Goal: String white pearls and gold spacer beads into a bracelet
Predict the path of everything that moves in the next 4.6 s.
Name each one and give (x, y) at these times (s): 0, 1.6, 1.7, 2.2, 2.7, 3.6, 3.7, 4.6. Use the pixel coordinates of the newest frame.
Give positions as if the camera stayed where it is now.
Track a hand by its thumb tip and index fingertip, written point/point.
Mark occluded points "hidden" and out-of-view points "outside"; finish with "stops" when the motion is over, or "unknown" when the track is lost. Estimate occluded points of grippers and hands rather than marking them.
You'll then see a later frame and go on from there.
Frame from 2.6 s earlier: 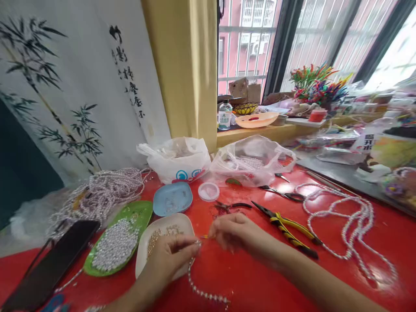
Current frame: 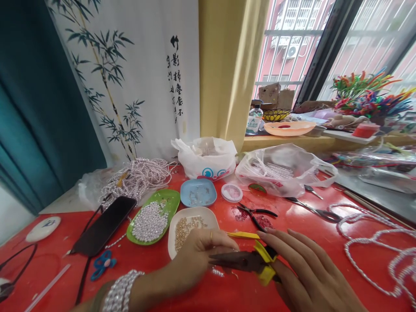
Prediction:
pearl bracelet strand: (216, 271) (212, 272) (212, 268) (210, 266) (208, 254) (207, 231) (207, 231) (209, 249)
yellow and black pliers: (260, 263) (255, 258) (262, 234) (289, 221) stops
left hand: (239, 248)/(244, 259) (237, 241)/(238, 249) (234, 238)/(235, 245) (228, 229)/(226, 231) (225, 221)/(221, 217) (218, 226)/(218, 227) (217, 225)/(218, 228) (222, 234)/(218, 230)
right hand: (280, 268)/(259, 255) (255, 271)/(251, 275) (267, 254)/(259, 250) (290, 226)/(294, 229) (228, 228)/(221, 230) (225, 229)/(219, 233) (225, 230)/(220, 233) (231, 232)/(231, 236)

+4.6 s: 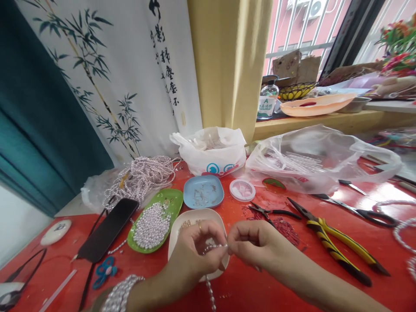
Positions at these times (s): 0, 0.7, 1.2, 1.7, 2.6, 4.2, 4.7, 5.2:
pearl bracelet strand: (208, 274) (213, 274) (213, 245) (212, 242) (200, 207) hidden hidden hidden
left hand: (227, 251)/(222, 245) (228, 249)/(221, 247) (223, 243)/(224, 246) (218, 215)/(229, 229) (187, 179)/(189, 206) outside/(239, 299) outside (233, 311)/(231, 304)
right hand: (238, 252)/(236, 258) (231, 252)/(233, 260) (236, 247)/(229, 256) (239, 226)/(255, 241) (223, 239)/(223, 245) unknown

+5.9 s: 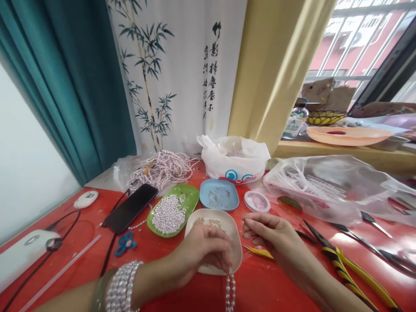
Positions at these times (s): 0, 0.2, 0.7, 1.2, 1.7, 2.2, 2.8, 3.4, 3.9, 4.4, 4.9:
pearl bracelet strand: (230, 292) (231, 284) (228, 276) (225, 277) (224, 279) (225, 278) (225, 278) (223, 278) (226, 282) (236, 285) (236, 289)
left hand: (231, 245)/(231, 249) (228, 238)/(228, 242) (225, 231)/(223, 233) (223, 231)/(223, 232) (224, 231)/(222, 233) (226, 235)/(222, 237) (225, 239)/(221, 239) (225, 239)/(222, 241) (231, 243)/(235, 249) (229, 246)/(235, 241) (226, 244)/(231, 243)
right hand: (244, 222)/(242, 222) (239, 228)/(240, 234) (242, 229)/(252, 232) (241, 268)/(232, 260) (232, 241)/(235, 248) (231, 245)/(235, 256) (234, 249)/(235, 260) (233, 252)/(234, 261) (231, 243)/(229, 255) (236, 253)/(238, 269) (234, 253)/(236, 270)

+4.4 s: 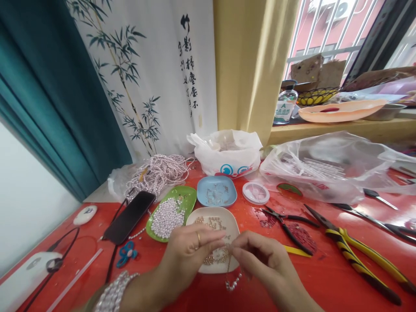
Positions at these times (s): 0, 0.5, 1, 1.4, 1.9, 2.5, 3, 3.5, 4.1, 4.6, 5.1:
pearl bracelet strand: (233, 283) (234, 287) (235, 282) (233, 276) (258, 295) (253, 247) (270, 249) stops
left hand: (223, 243)/(230, 237) (221, 242)/(227, 239) (220, 243)/(229, 229) (226, 249)/(238, 246) (267, 219)/(271, 223) (234, 213)/(230, 217) (181, 201)/(183, 199) (181, 200)/(182, 199) (196, 198)/(199, 198) (212, 221)/(214, 223) (220, 227)/(220, 230)
right hand: (231, 249)/(235, 266) (230, 250)/(234, 267) (226, 242)/(225, 257) (227, 247)/(221, 256) (269, 220)/(248, 220) (246, 229)/(240, 228) (251, 209)/(249, 214) (250, 211)/(248, 217) stops

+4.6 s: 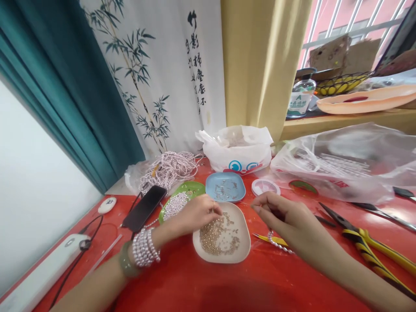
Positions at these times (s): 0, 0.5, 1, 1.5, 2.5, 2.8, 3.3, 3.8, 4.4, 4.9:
pearl bracelet strand: (276, 243) (277, 242) (264, 237) hidden hidden hidden hidden hidden (276, 269) (282, 274)
left hand: (220, 215)/(222, 218) (228, 221)/(228, 225) (240, 207)/(238, 206) (243, 210)/(239, 208) (243, 211)/(240, 206) (243, 214)/(239, 209) (244, 212)/(241, 210) (245, 214)/(241, 210) (249, 220)/(245, 219) (259, 248)/(260, 247)
right hand: (256, 207)/(255, 215) (258, 208)/(255, 215) (256, 213)/(255, 222) (256, 217)/(253, 223) (259, 215)/(257, 225) (259, 216)/(258, 228) (257, 214)/(254, 223) (256, 217)/(253, 229) (245, 217)/(239, 211) (256, 201)/(265, 223)

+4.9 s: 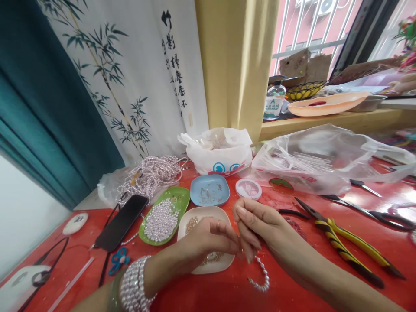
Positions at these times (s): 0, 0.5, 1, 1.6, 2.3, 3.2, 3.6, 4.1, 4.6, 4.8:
pearl bracelet strand: (263, 277) (227, 268) (229, 270) (240, 270) (240, 253) (197, 228) (197, 227) (197, 230) (200, 229) (200, 230)
left hand: (241, 252)/(243, 251) (235, 258)/(240, 256) (233, 253)/(238, 253) (244, 251)/(242, 247) (228, 215)/(226, 220) (207, 202)/(206, 202) (199, 202)/(199, 200) (186, 199)/(189, 198) (193, 213)/(198, 218) (196, 213)/(196, 221)
right hand: (236, 205)/(246, 226) (243, 201)/(247, 218) (261, 180)/(267, 195) (241, 194)/(238, 205) (232, 217)/(234, 229) (254, 215)/(253, 224) (235, 199)/(231, 205) (205, 201)/(203, 195) (207, 196)/(206, 191) unknown

